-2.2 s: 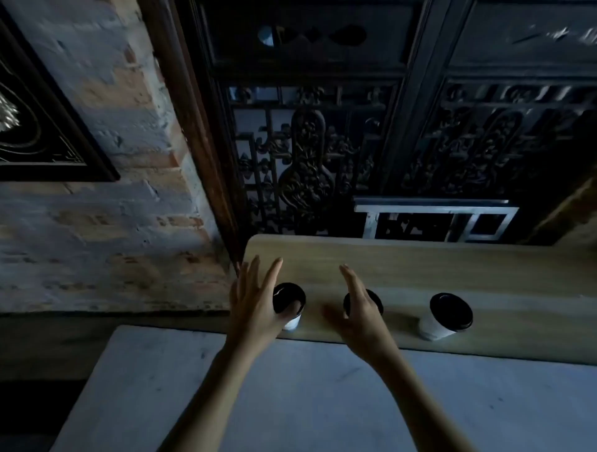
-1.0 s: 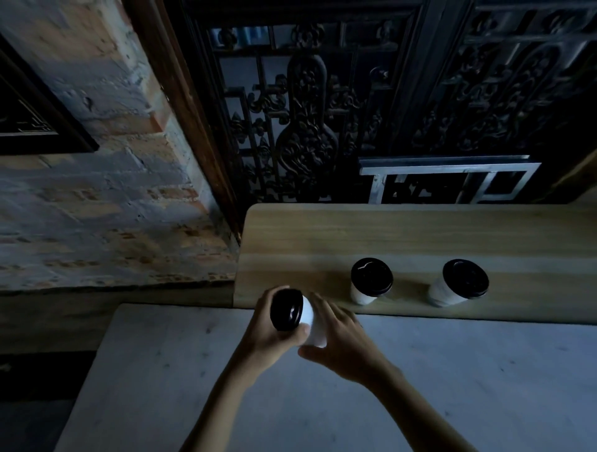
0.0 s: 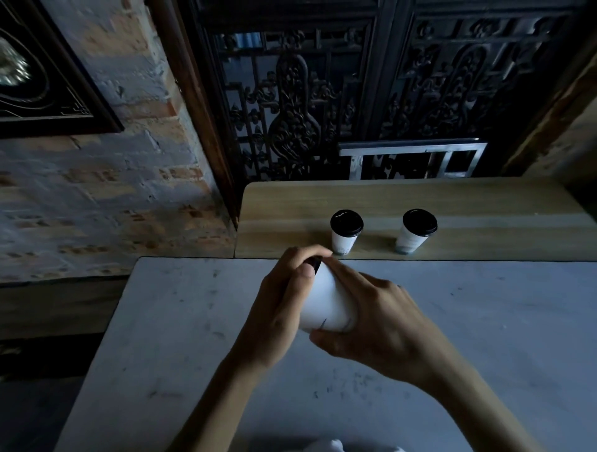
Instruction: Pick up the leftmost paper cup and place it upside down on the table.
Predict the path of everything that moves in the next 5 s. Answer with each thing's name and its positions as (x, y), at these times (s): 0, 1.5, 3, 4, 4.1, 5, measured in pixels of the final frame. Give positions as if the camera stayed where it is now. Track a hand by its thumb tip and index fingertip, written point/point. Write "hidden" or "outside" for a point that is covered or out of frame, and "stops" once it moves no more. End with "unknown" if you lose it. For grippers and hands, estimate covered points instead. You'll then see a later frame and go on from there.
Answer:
white paper cup with black lid: (328, 302) (346, 282) (347, 296) (347, 258) (354, 256) (371, 231)
left hand: (306, 264)/(331, 254) (337, 242)/(352, 230) (299, 218)/(335, 213) (287, 226)/(319, 227) (302, 231)/(334, 235) (318, 235)/(372, 250)
right hand: (314, 342)/(315, 252) (329, 320)/(331, 248) (361, 291)/(317, 294) (395, 268)/(376, 214) (400, 248)/(381, 203) (383, 184)/(365, 184)

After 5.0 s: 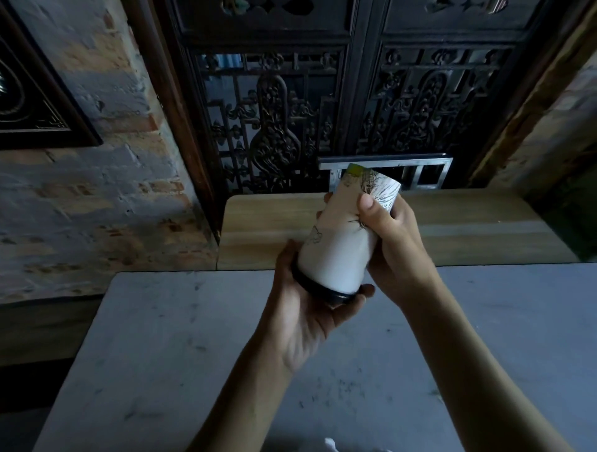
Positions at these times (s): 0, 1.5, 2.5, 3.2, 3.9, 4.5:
white paper cup with black lid: (347, 234) (354, 223) (331, 231) (301, 266) (263, 341) (260, 348)
left hand: (299, 239)/(349, 254) (326, 242)/(342, 240) (306, 239)/(304, 235) (276, 259)/(287, 248) (245, 334)/(252, 326) (244, 341)/(252, 333)
right hand: (355, 191)/(340, 192) (358, 192)/(353, 187) (348, 204)/(361, 177) (311, 254)/(304, 239) (271, 330)/(263, 328) (267, 339)/(263, 333)

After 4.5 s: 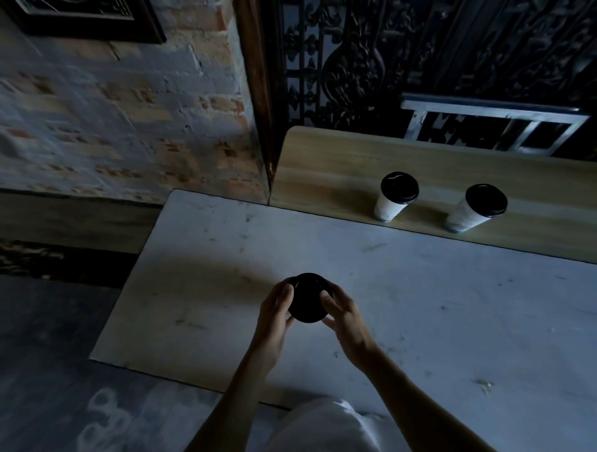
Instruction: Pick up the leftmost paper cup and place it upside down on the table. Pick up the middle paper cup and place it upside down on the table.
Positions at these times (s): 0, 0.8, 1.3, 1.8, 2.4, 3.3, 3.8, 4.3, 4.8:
white paper cup with black lid: (396, 196) (396, 196) (397, 195) (392, 187) (416, 209) (453, 258) (456, 267) (446, 266) (447, 260)
left hand: (293, 286)/(302, 280) (376, 193)/(368, 184) (402, 175)/(391, 167) (393, 167)/(384, 160) (405, 163)/(428, 166) (429, 190)/(463, 198) unknown
right hand: (319, 291)/(312, 282) (414, 217)/(422, 212) (386, 218)/(402, 196) (380, 208)/(397, 183) (410, 236)/(423, 211) (430, 276)/(449, 242) (449, 279)/(435, 248) (435, 248)/(423, 245) (485, 243)/(432, 225)

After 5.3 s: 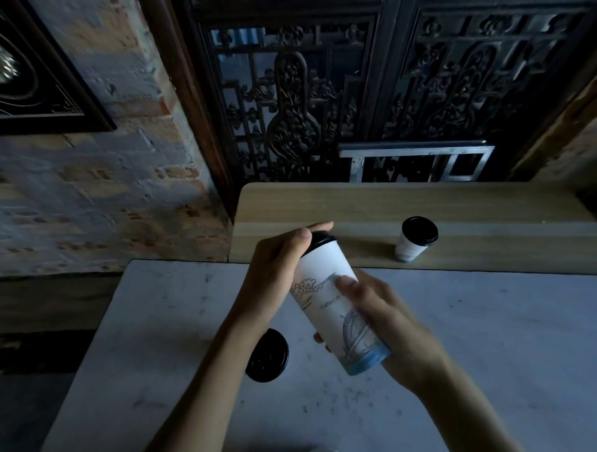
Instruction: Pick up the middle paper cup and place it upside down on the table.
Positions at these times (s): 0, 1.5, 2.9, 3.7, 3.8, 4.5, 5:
white paper cup with black lid: (336, 303) (355, 301) (379, 232) (385, 234) (382, 234) (381, 243) (382, 237)
left hand: (308, 230)/(332, 224) (305, 223)/(338, 228) (335, 240)/(357, 248) (331, 242)/(349, 243) (356, 266)/(339, 234) (350, 256)/(356, 253) (336, 251)/(355, 245)
right hand: (332, 286)/(318, 283) (375, 277)/(317, 291) (391, 207)/(374, 201) (397, 201)/(377, 203) (401, 200)/(374, 210) (397, 208)/(383, 211) (401, 208)/(385, 210)

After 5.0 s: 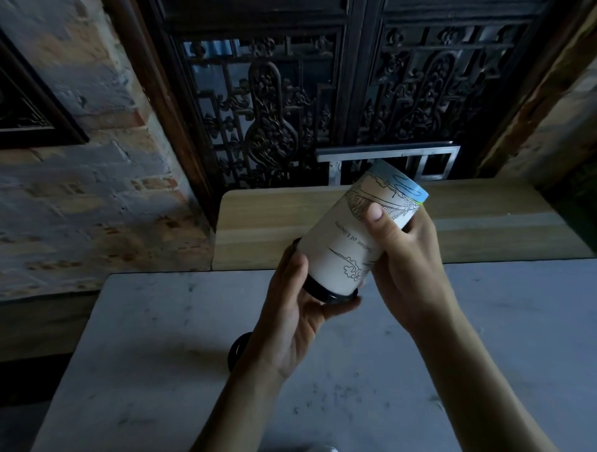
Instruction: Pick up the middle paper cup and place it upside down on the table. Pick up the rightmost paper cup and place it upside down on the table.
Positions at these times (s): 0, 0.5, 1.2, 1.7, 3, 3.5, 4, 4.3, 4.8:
white paper cup with black lid: (358, 232) (341, 253) (340, 332) (337, 357) (333, 361) stops
white paper cup with black lid: (393, 237) (393, 237) (393, 237) (393, 237) (412, 217) (401, 220) (398, 213) (407, 211) (398, 236)
left hand: (311, 244)/(330, 239) (316, 253)/(315, 243) (319, 325)/(324, 314) (319, 350)/(324, 345) (395, 224)/(386, 219) (386, 219)/(384, 214) (360, 227)/(378, 211) (356, 207)/(374, 208) (336, 222)/(363, 219)
right hand: (364, 197)/(354, 203) (374, 217)/(380, 202) (364, 323)/(343, 317) (356, 344)/(338, 344) (400, 258)/(415, 240) (376, 249)/(385, 237) (388, 250)/(387, 220) (392, 248)/(387, 217) (378, 274)/(369, 227)

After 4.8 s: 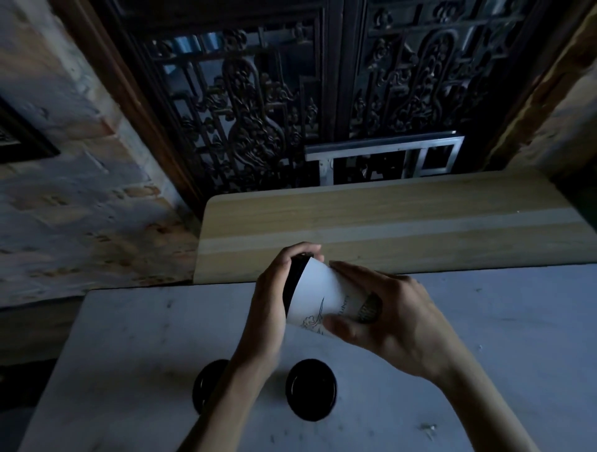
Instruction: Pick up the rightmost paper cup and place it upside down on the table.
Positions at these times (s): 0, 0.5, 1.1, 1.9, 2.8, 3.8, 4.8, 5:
white paper cup with black lid: (328, 297) (325, 328) (342, 345) (351, 343) (335, 347) (343, 371) (350, 325) (387, 284)
left hand: (285, 256)/(320, 249) (282, 263)/(323, 257) (298, 264)/(336, 264) (297, 263)/(324, 259) (284, 251)/(321, 258) (293, 251)/(335, 246) (288, 257)/(333, 260) (309, 262)/(351, 254)
right hand: (326, 324)/(326, 259) (326, 347)/(332, 270) (334, 350)/(339, 274) (360, 325)/(349, 294) (346, 311)/(336, 292) (369, 317)/(309, 331) (337, 376)/(365, 255) (380, 283)/(389, 230)

